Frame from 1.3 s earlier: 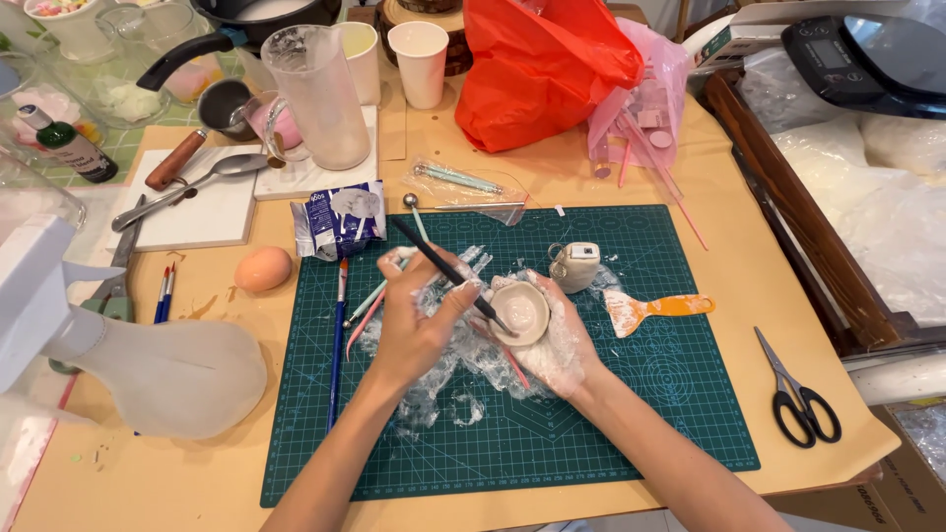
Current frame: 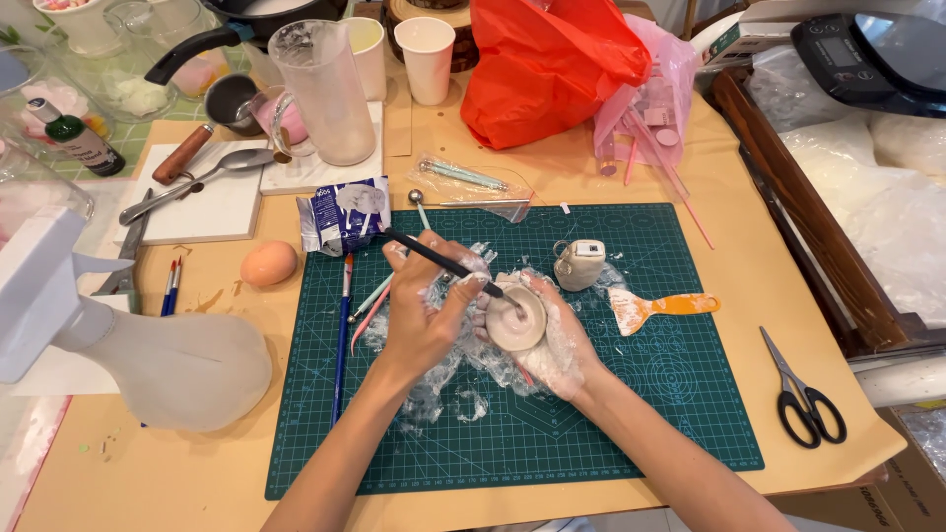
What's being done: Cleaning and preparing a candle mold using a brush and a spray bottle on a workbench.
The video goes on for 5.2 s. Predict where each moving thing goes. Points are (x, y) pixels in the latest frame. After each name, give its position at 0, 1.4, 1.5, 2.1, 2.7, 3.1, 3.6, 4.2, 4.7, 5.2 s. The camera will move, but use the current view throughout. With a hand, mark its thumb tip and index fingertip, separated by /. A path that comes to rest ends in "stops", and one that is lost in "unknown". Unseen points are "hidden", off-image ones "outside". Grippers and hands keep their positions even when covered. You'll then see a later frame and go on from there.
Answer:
black-handled brush: (455, 269) (469, 281) (474, 283) (462, 262) (504, 256) (506, 277) (533, 253) (496, 262) (485, 262) (483, 260)
left hand: (481, 279)/(476, 272) (497, 308)/(489, 297) (496, 306)/(486, 290) (484, 286)/(480, 275) (525, 283)/(519, 270) (511, 299)/(498, 290) (549, 280)/(542, 267) (513, 271)/(503, 267) stops

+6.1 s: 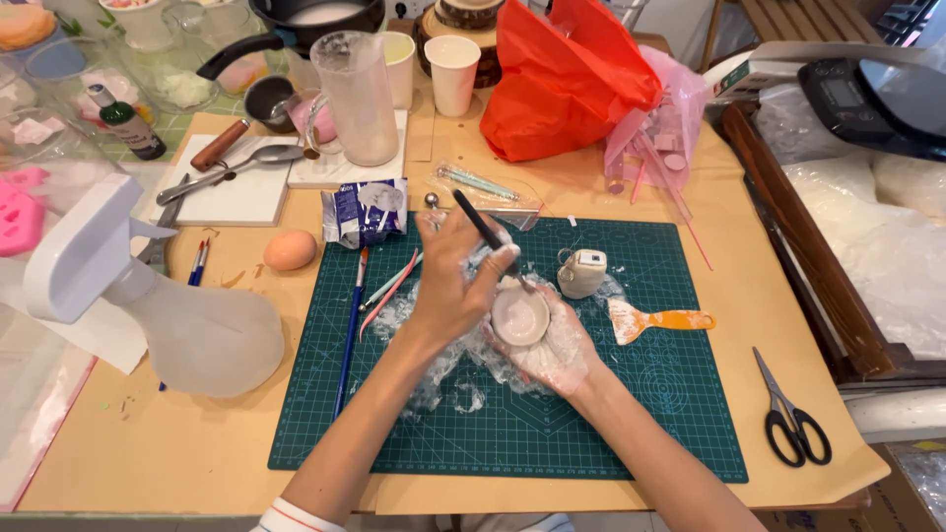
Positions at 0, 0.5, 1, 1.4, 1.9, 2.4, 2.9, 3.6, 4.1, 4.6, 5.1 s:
black-handled brush: (492, 241) (492, 246) (493, 256) (483, 263) (468, 273) (440, 261) (415, 246) (424, 246) (391, 247) hidden hidden
small round clay dish mold: (519, 313) (519, 315) (519, 313) (518, 315) (523, 314) (529, 313) (532, 318) (534, 322) (538, 322) (534, 328) (529, 330)
left hand: (515, 255)/(508, 255) (510, 260)/(500, 254) (508, 277)/(500, 263) (494, 283)/(488, 268) (489, 291)/(479, 279) (469, 274)/(467, 265) (429, 245)/(429, 246) (436, 240)/(438, 246) (400, 229)/(398, 220) (499, 338)/(490, 301) (502, 349)/(488, 292)
right hand: (531, 281)/(507, 280) (532, 282)/(510, 282) (538, 280)/(512, 281) (538, 280)/(502, 283) (543, 280)/(501, 288) (546, 280)/(507, 286) (540, 282)/(498, 293) (538, 285)/(496, 298) (544, 284)/(508, 292) stops

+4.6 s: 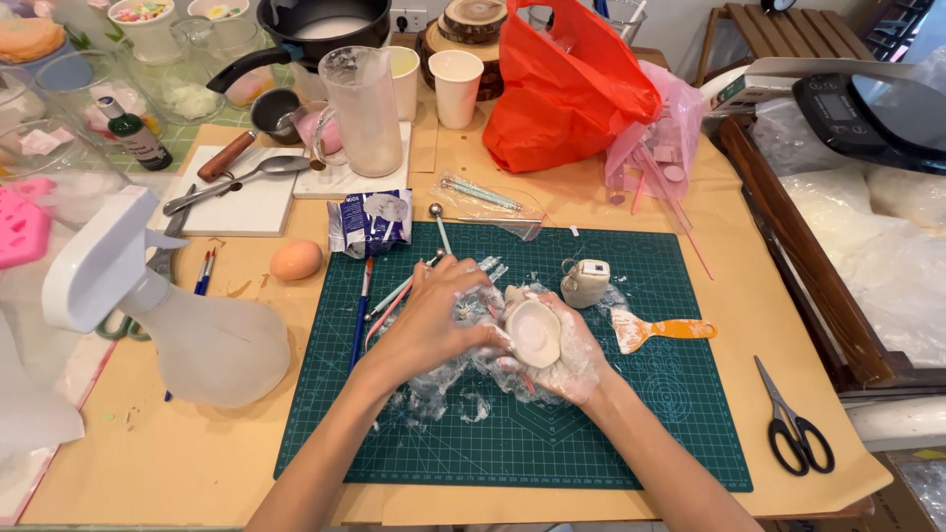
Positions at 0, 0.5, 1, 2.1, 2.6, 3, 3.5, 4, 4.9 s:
small round clay dish mold: (534, 332) (529, 334) (532, 320) (529, 327) (513, 316) (509, 314) (527, 298) stops
left hand: (499, 342)/(490, 305) (503, 352)/(488, 297) (507, 326)/(486, 309) (500, 321)/(479, 302) (503, 308)/(481, 294) (504, 295)/(496, 285) (522, 334)/(535, 289) (528, 351)/(530, 314) (532, 333)/(523, 314)
right hand: (539, 292)/(507, 296) (539, 295)/(508, 298) (557, 286)/(519, 291) (548, 290)/(517, 291) (544, 284)/(496, 289) (538, 289)/(502, 289) (561, 282)/(520, 268) (559, 280)/(516, 275) (561, 288)/(530, 272)

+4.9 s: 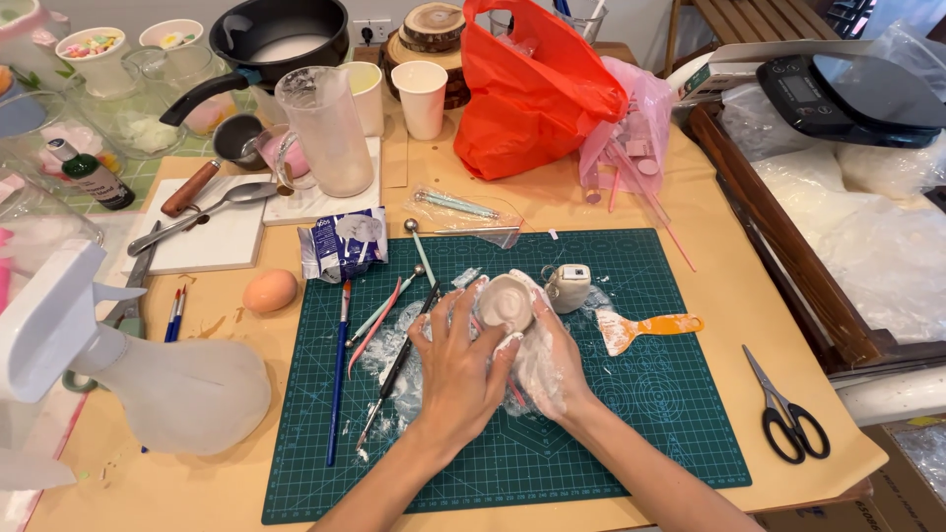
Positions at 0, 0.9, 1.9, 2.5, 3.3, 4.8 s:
small round clay dish mold: (504, 304) (503, 308) (498, 310) (495, 320) (489, 330) (501, 343)
left hand: (512, 347)/(502, 328) (503, 340)/(504, 317) (511, 339)/(525, 314) (511, 365)/(522, 334) (489, 323)/(490, 296) (497, 342)/(507, 318)
right hand: (540, 298)/(507, 283) (537, 292)/(496, 285) (552, 283)/(486, 289) (552, 283)/(478, 295) (539, 287)/(474, 299) (520, 290)/(479, 307)

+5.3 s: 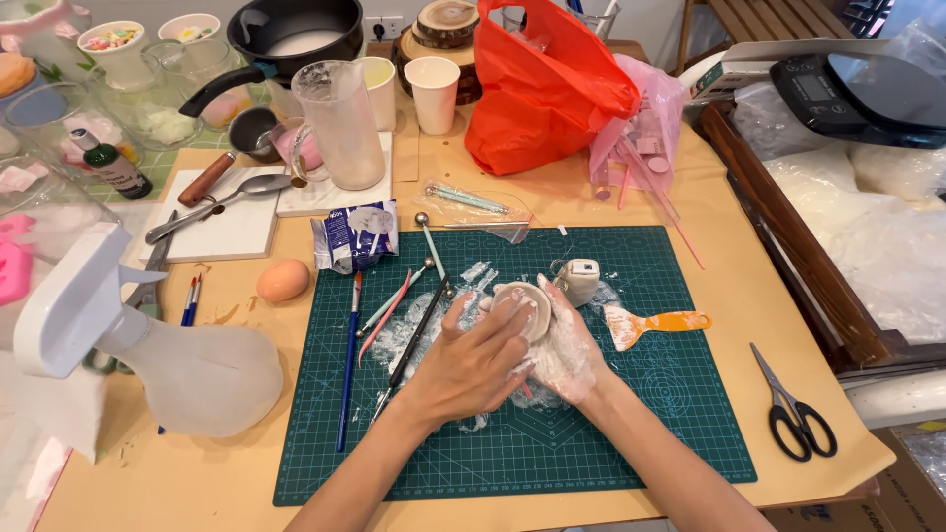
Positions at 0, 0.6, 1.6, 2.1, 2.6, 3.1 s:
left hand: (525, 368)/(516, 348) (533, 381)/(525, 345) (527, 356)/(512, 320) (529, 357)/(514, 332) (529, 355)/(516, 320) (540, 377)/(523, 350)

